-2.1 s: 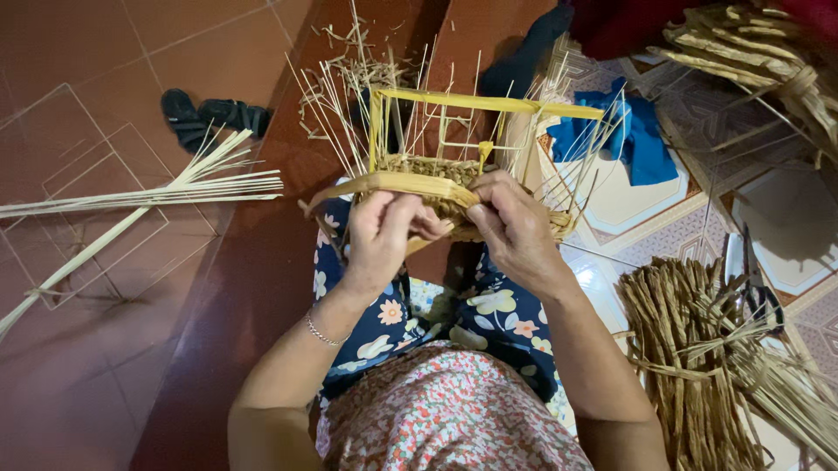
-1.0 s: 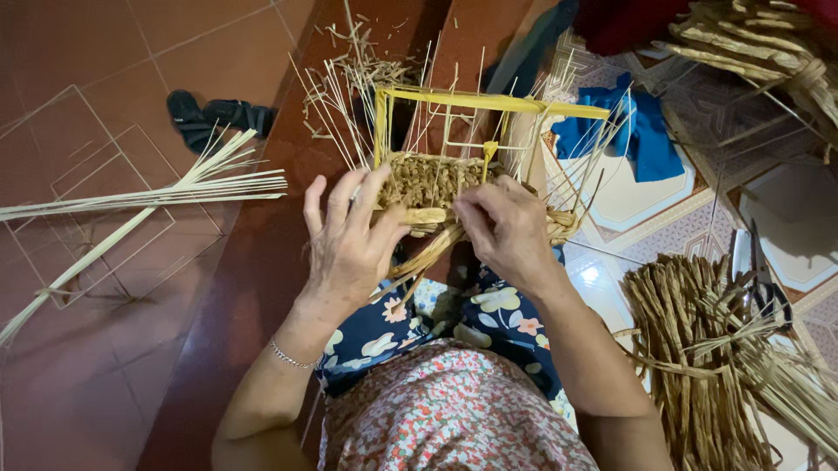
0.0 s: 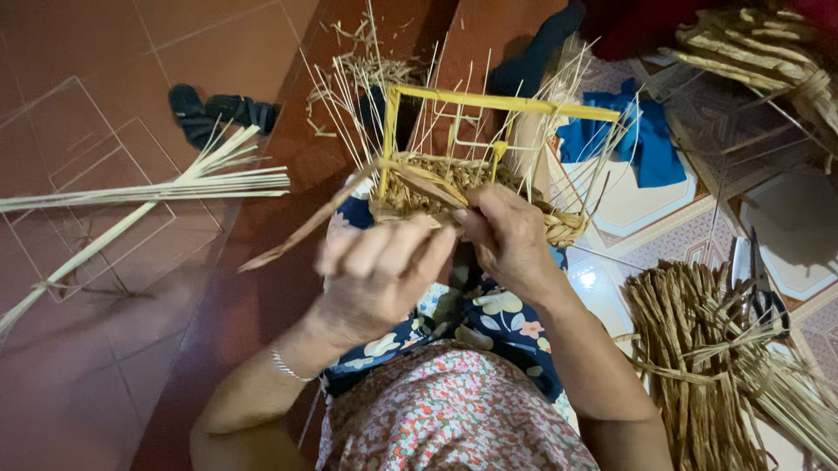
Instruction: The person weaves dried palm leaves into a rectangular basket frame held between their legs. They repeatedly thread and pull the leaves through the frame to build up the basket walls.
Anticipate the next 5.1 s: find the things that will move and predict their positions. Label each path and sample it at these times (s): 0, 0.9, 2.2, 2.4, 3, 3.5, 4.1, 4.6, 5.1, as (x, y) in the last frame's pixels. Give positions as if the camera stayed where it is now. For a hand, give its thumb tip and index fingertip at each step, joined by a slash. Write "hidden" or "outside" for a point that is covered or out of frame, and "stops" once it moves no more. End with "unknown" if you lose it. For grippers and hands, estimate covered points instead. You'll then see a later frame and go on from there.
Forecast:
yellow basket frame with woven base: (482, 165) (480, 163) (469, 156) (479, 157) (481, 152) (472, 154) stops
dried palm weaving strands: (386, 170) (410, 216) (391, 215) (386, 194) (360, 145) (310, 193) (363, 200) (358, 201) (283, 122)
left hand: (422, 240)/(433, 222) (408, 241)/(393, 194) (380, 226)/(376, 219) (359, 197)/(359, 180) (384, 164)/(386, 143) (328, 212)/(363, 202) (348, 198)/(344, 188) (353, 230)/(341, 203) (305, 195)/(295, 182)
right hand: (458, 213)/(468, 209) (443, 215)/(438, 204) (412, 225)/(399, 196) (416, 210)/(417, 196) (424, 198)/(425, 185) (408, 194)/(396, 183) (399, 179)/(406, 178) (376, 192)/(352, 174) (377, 179)/(382, 160)

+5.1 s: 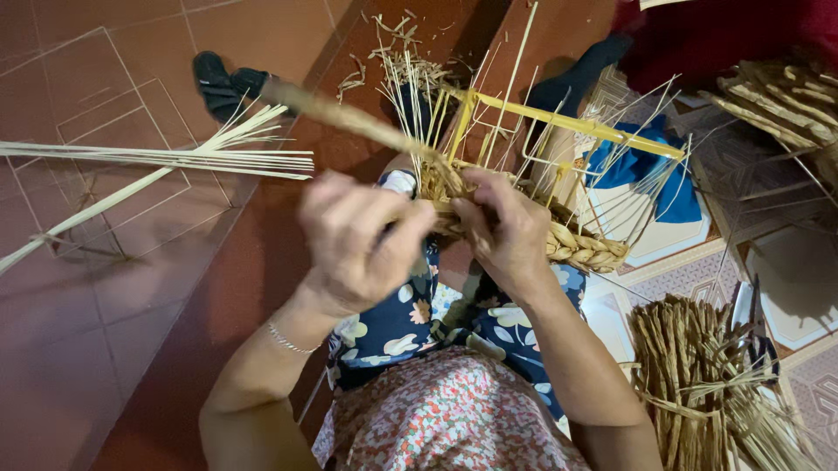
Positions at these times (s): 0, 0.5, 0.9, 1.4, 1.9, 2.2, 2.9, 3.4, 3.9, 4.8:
yellow basket frame with woven base: (540, 181) (540, 178) (541, 183) (534, 190) (533, 157) (545, 158) (551, 171) (540, 178) (540, 178) (568, 150)
dried palm weaving strands: (380, 131) (442, 169) (413, 238) (422, 247) (444, 247) (481, 239) (465, 267) (465, 267) (465, 267) (458, 212)
dried palm leaf strip: hidden hidden hidden hidden hidden hidden hidden hidden (672, 341) (311, 203)
left hand: (418, 213)/(417, 202) (437, 182)/(456, 172) (426, 180)/(437, 165) (414, 184)/(418, 174) (435, 166)/(449, 164) (451, 179)/(459, 172) (405, 200)/(415, 210) (350, 190)/(355, 177) (452, 277)/(457, 256) (194, 99)/(176, 90)
right hand: (460, 199)/(471, 182) (441, 204)/(454, 190) (440, 226)/(453, 210) (643, 252)/(636, 239) (674, 194)/(641, 187) (635, 218)/(667, 192) (619, 256)/(650, 224) (701, 371)/(705, 372) (674, 352)/(677, 358) (516, 185)/(518, 173)

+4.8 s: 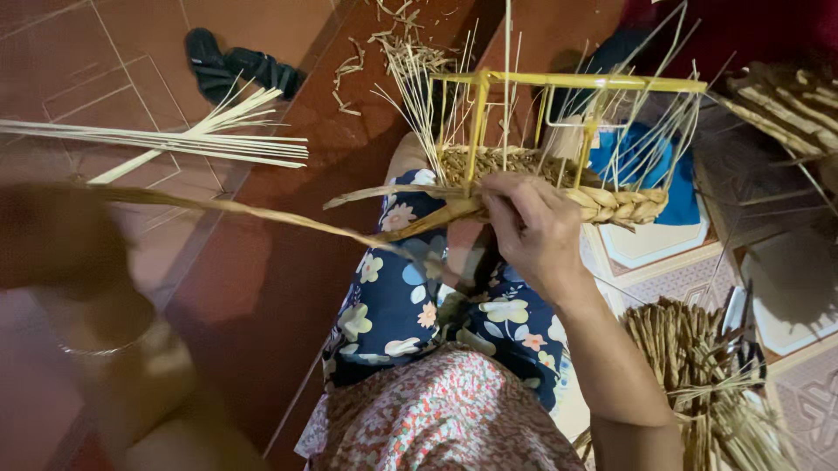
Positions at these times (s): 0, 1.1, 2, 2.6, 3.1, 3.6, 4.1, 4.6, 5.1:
yellow basket frame with woven base: (550, 154) (542, 135) (549, 133) (507, 38) (489, 168) (515, 186) (518, 187) (512, 186) (524, 183)
dried palm weaving strands: (426, 220) (441, 199) (437, 178) (512, 2) (531, 257) (564, 290) (596, 281) (571, 228) (586, 234)
dried palm leaf strip: (249, 212) (424, 194) (431, 153) (442, 99) (506, 209) (570, 265) (620, 242) (618, 190) (575, 248)
left hand: (89, 92)/(70, 79) (430, 186)/(432, 172) (421, 157)/(428, 143) (381, 161)/(365, 132) (394, 195)/(380, 178) (416, 230)/(425, 222) (607, 300)/(626, 274) (615, 241)/(615, 192) (589, 246)/(613, 262)
right hand: (487, 194)/(489, 182) (467, 166)/(470, 146) (456, 179)/(476, 163) (646, 23)/(692, 10) (625, 216)/(633, 203) (651, 260)/(654, 239) (648, 253)/(652, 246) (645, 250)/(636, 249) (643, 251)/(645, 244)

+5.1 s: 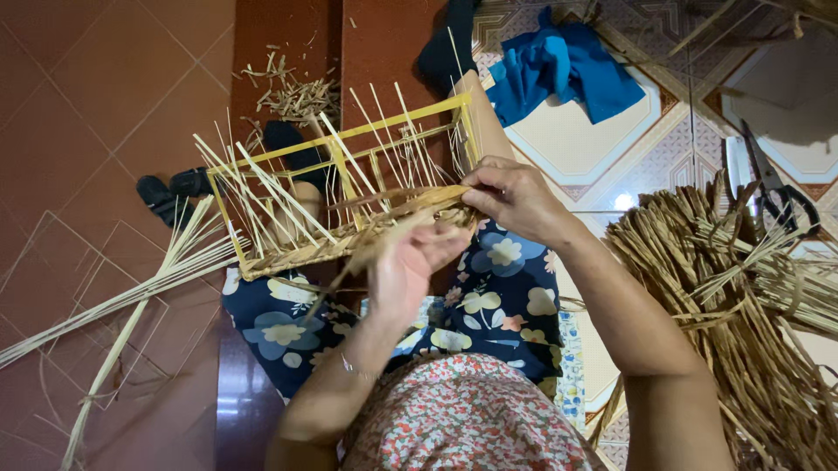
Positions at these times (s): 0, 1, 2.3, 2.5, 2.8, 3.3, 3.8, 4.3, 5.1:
yellow basket frame with woven base: (347, 186) (341, 186) (340, 183) (338, 186) (337, 190) (335, 200) (358, 200) (346, 198) (321, 181)
dried palm weaving strands: (426, 203) (389, 231) (377, 189) (420, 239) (402, 234) (442, 254) (442, 254) (442, 254) (390, 243)
dried palm leaf strip: (386, 235) (363, 256) hidden hidden hidden hidden hidden hidden hidden
dried palm leaf strip: hidden hidden hidden hidden hidden hidden (650, 286) (582, 319) (214, 277)
left hand: (399, 226)/(430, 229) (446, 272)/(435, 256) (391, 228)/(424, 230) (408, 245)/(393, 212) (391, 233)/(381, 228) (362, 237)/(360, 235) (380, 240)/(377, 237) (460, 304)/(460, 276) (333, 240)/(327, 227)
right hand: (465, 198)/(466, 188) (453, 190)/(446, 170) (443, 197)/(440, 188) (445, 212)/(434, 207) (430, 198)/(437, 199) (541, 226)/(544, 218) (650, 262)/(657, 269) (477, 301)/(491, 292) (431, 200)/(429, 188)

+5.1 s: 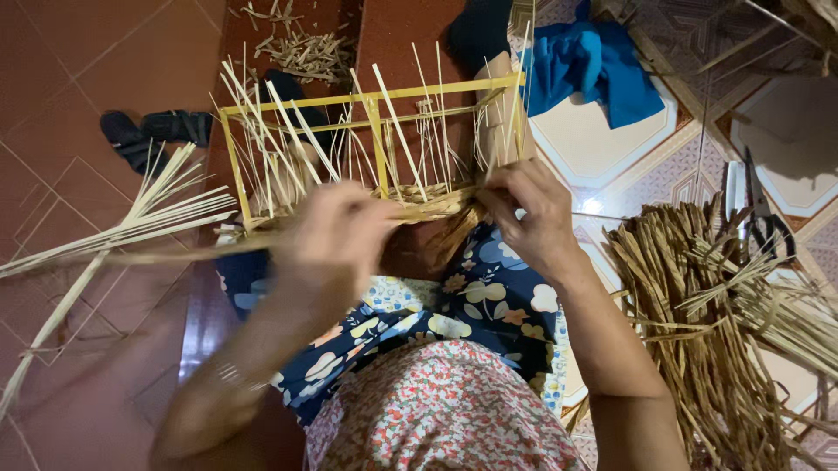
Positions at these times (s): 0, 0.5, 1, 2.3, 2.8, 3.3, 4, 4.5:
dried palm weaving strands: (452, 233) (477, 225) hidden (435, 228) (425, 231) (422, 230) (406, 199) (365, 190)
dried palm leaf strip: (255, 245) (332, 227) (333, 229) (394, 205) (383, 191) (374, 209) (312, 175) (331, 144)
left hand: (389, 221)/(385, 208) (466, 199)/(470, 186) (460, 250)/(476, 244) (408, 217)/(440, 215) (396, 219)/(404, 190) (425, 257)/(407, 227) (384, 202)/(387, 191) (431, 217)/(425, 202)
right hand: (481, 192)/(485, 180) (498, 203)/(508, 199) (481, 176)/(474, 159) (463, 179)/(457, 172) (444, 183)/(451, 180) (451, 171)/(443, 150) (440, 190)/(451, 184) (448, 183)/(454, 172)

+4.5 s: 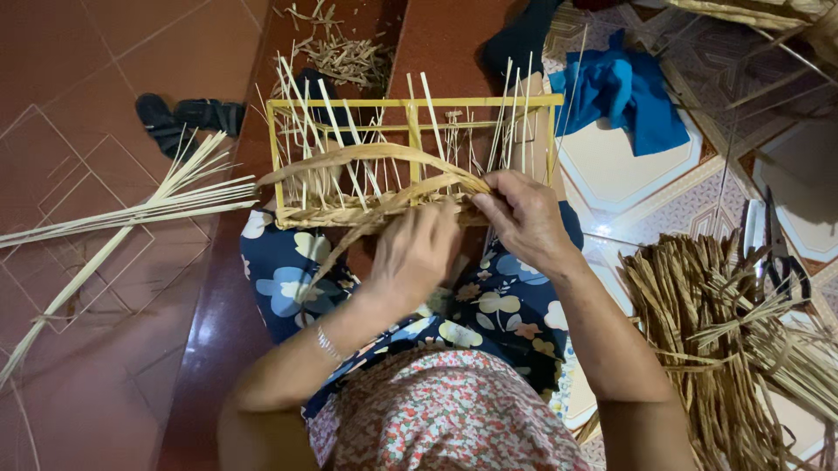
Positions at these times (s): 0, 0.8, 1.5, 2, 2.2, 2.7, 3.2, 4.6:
dried palm weaving strands: (399, 199) (417, 216) (420, 225) (433, 224) (429, 234) (407, 137) (379, 182) (418, 265)
dried palm leaf strip: (367, 150) (353, 181) (387, 212) (329, 219) (313, 233) (314, 234) (405, 264) (378, 284)
left hand: (457, 231)/(453, 216) (433, 259)/(442, 240) (386, 222)/(381, 207) (411, 232)/(409, 218) (405, 221)/(405, 211) (410, 200)/(417, 191) (413, 228)/(427, 224) (385, 219)/(368, 215)
right hand: (476, 199)/(483, 189) (461, 211)/(461, 203) (454, 185)/(465, 182) (456, 207)/(438, 189) (448, 230)/(434, 199) (449, 197)/(457, 196) (432, 194)/(434, 183) (494, 205)/(497, 191)

